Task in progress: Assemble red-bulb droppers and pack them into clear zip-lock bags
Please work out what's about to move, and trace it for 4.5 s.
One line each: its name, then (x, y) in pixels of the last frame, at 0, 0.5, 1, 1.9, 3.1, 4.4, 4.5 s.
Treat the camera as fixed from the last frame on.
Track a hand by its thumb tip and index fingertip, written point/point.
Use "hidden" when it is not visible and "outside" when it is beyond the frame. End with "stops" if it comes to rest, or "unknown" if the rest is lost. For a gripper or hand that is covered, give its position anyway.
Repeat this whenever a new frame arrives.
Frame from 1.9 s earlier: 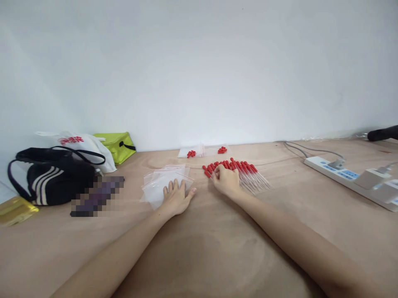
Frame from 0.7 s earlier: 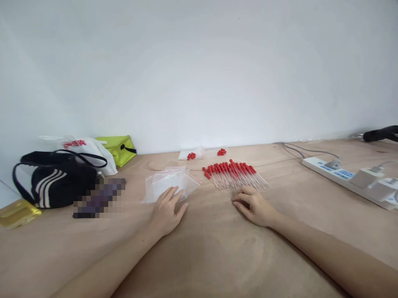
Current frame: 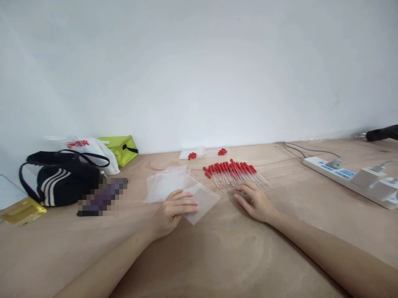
clear zip-lock bag: (200, 201) (208, 205) (210, 208) (211, 206) (212, 205) stops
red-bulb dropper: hidden hidden hidden hidden (229, 164) (211, 208) (213, 206)
left hand: (185, 207)/(198, 210) (204, 222)/(207, 200) (201, 224)/(213, 205) (201, 219)/(208, 201) (204, 214)/(203, 198) (198, 218)/(202, 197) (198, 218)/(202, 198)
right hand: (238, 196)/(233, 192) (229, 214)/(225, 200) (230, 224)/(220, 209) (225, 211)/(223, 211) (227, 161)/(226, 166) (223, 205)/(228, 209) (226, 196)/(230, 202)

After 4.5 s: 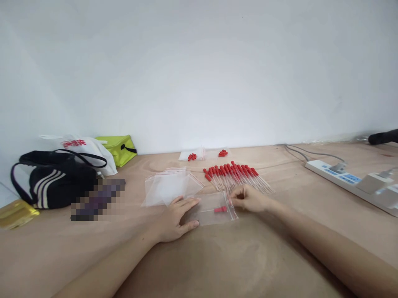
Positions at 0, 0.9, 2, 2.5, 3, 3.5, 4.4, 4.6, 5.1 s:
clear zip-lock bag: (215, 209) (216, 209) (215, 209) (217, 209) (217, 210) (223, 215) (221, 214) stops
red-bulb dropper: hidden (233, 168) (214, 207) (217, 211) stops
red-bulb dropper: hidden hidden hidden (236, 173) (237, 174) (248, 189) (219, 208) (216, 208) (216, 206)
left hand: (198, 223)/(202, 201) (194, 216)/(200, 210) (197, 218)/(203, 203) (198, 220)/(205, 205) (198, 222)/(205, 207) (202, 226)/(207, 207) (201, 230)/(206, 206) (200, 229)/(205, 206) (201, 228)/(210, 216)
right hand: (227, 200)/(231, 206) (229, 159)/(230, 159) (229, 199)/(227, 204) (229, 174)/(231, 176) (235, 174)/(235, 171) (246, 184)/(251, 184) (231, 205)/(229, 206) (231, 205)/(226, 205) (236, 166)/(237, 163)

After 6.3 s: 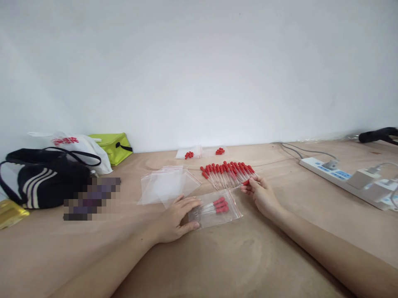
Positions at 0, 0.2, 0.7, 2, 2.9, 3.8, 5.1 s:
red-bulb dropper: (241, 186) (226, 192) (213, 199) stops
red-bulb dropper: hidden hidden hidden (240, 180) (239, 192) (216, 207) (215, 212)
left hand: (198, 225)/(203, 204) (198, 225)/(203, 202) (199, 224)/(203, 202) (197, 223)/(209, 218) (197, 223)/(208, 209) (198, 225)/(206, 206) (199, 227)/(209, 207)
right hand: (248, 176)/(252, 180) (234, 186)/(237, 188) (222, 194)/(219, 198) (237, 177)/(243, 162) (243, 185)/(244, 186) (228, 206)/(231, 205) (225, 199)/(233, 201)

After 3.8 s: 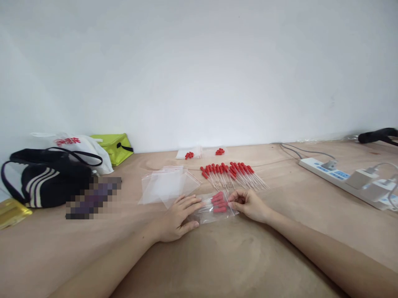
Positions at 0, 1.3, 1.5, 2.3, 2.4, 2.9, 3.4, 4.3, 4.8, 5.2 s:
clear zip-lock bag: (214, 207) (216, 211) (218, 208) (188, 178) stops
clear zip-lock bag: (177, 187) (177, 187) (177, 187) (191, 203) (194, 206) (197, 211) (197, 212) (204, 211) stops
red-bulb dropper: hidden hidden hidden hidden hidden (215, 175) (219, 173) (231, 189) (221, 200) (219, 203)
left hand: (198, 224)/(206, 205) (198, 227)/(209, 207) (194, 211)/(202, 198) (190, 227)/(199, 226) (189, 231)/(195, 235) (198, 223)/(205, 209) (194, 221)/(203, 211) (197, 224)/(205, 206) unknown
right hand: (227, 205)/(231, 204) (224, 199)/(232, 201) (227, 194)/(232, 198) (196, 177)/(198, 179) (200, 179)/(202, 184) (207, 175)/(211, 176) (219, 175)/(220, 178) (229, 186)/(234, 183) (225, 202)/(225, 197) (226, 207)/(224, 203)

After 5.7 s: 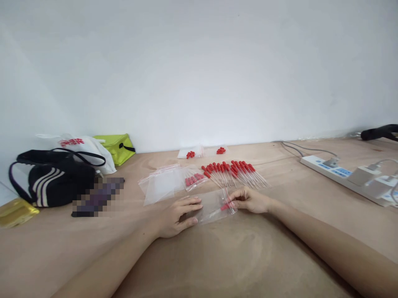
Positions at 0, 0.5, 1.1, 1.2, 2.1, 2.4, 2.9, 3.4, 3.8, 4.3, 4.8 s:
red-bulb dropper: hidden (212, 179) (212, 179) (214, 179) (245, 186) (225, 197) (212, 209) stops
red-bulb dropper: hidden hidden hidden hidden (206, 175) (206, 175) (206, 175) (206, 175) (206, 174) (245, 176) (235, 189)
right hand: (231, 206)/(225, 207) (230, 205)/(231, 211) (212, 179)/(210, 178) unknown

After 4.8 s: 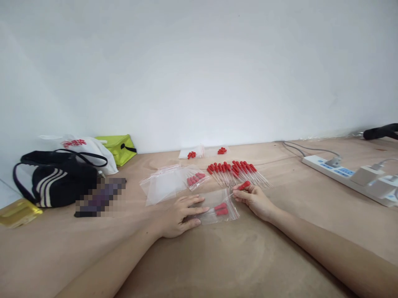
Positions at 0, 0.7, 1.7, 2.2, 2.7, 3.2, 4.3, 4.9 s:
red-bulb dropper: (237, 190) (225, 197) (213, 206) stops
red-bulb dropper: hidden (213, 176) (213, 176) (235, 165) (241, 182) (223, 197) (212, 203) (212, 203)
red-bulb dropper: hidden hidden hidden hidden hidden (216, 173) (215, 173) (245, 182)
left hand: (200, 222)/(210, 210) (200, 223)/(209, 204) (199, 223)/(209, 211) (200, 224)/(210, 206) (200, 223)/(208, 208) (200, 223)/(208, 202) (200, 224)/(210, 208) (200, 224)/(207, 202)
right hand: (234, 189)/(237, 189) (231, 192)/(231, 193) (213, 176)/(209, 174) (233, 167)/(239, 150) (240, 180)/(245, 174) (227, 197)/(230, 192) (216, 173)/(215, 170) (241, 176)/(250, 164)

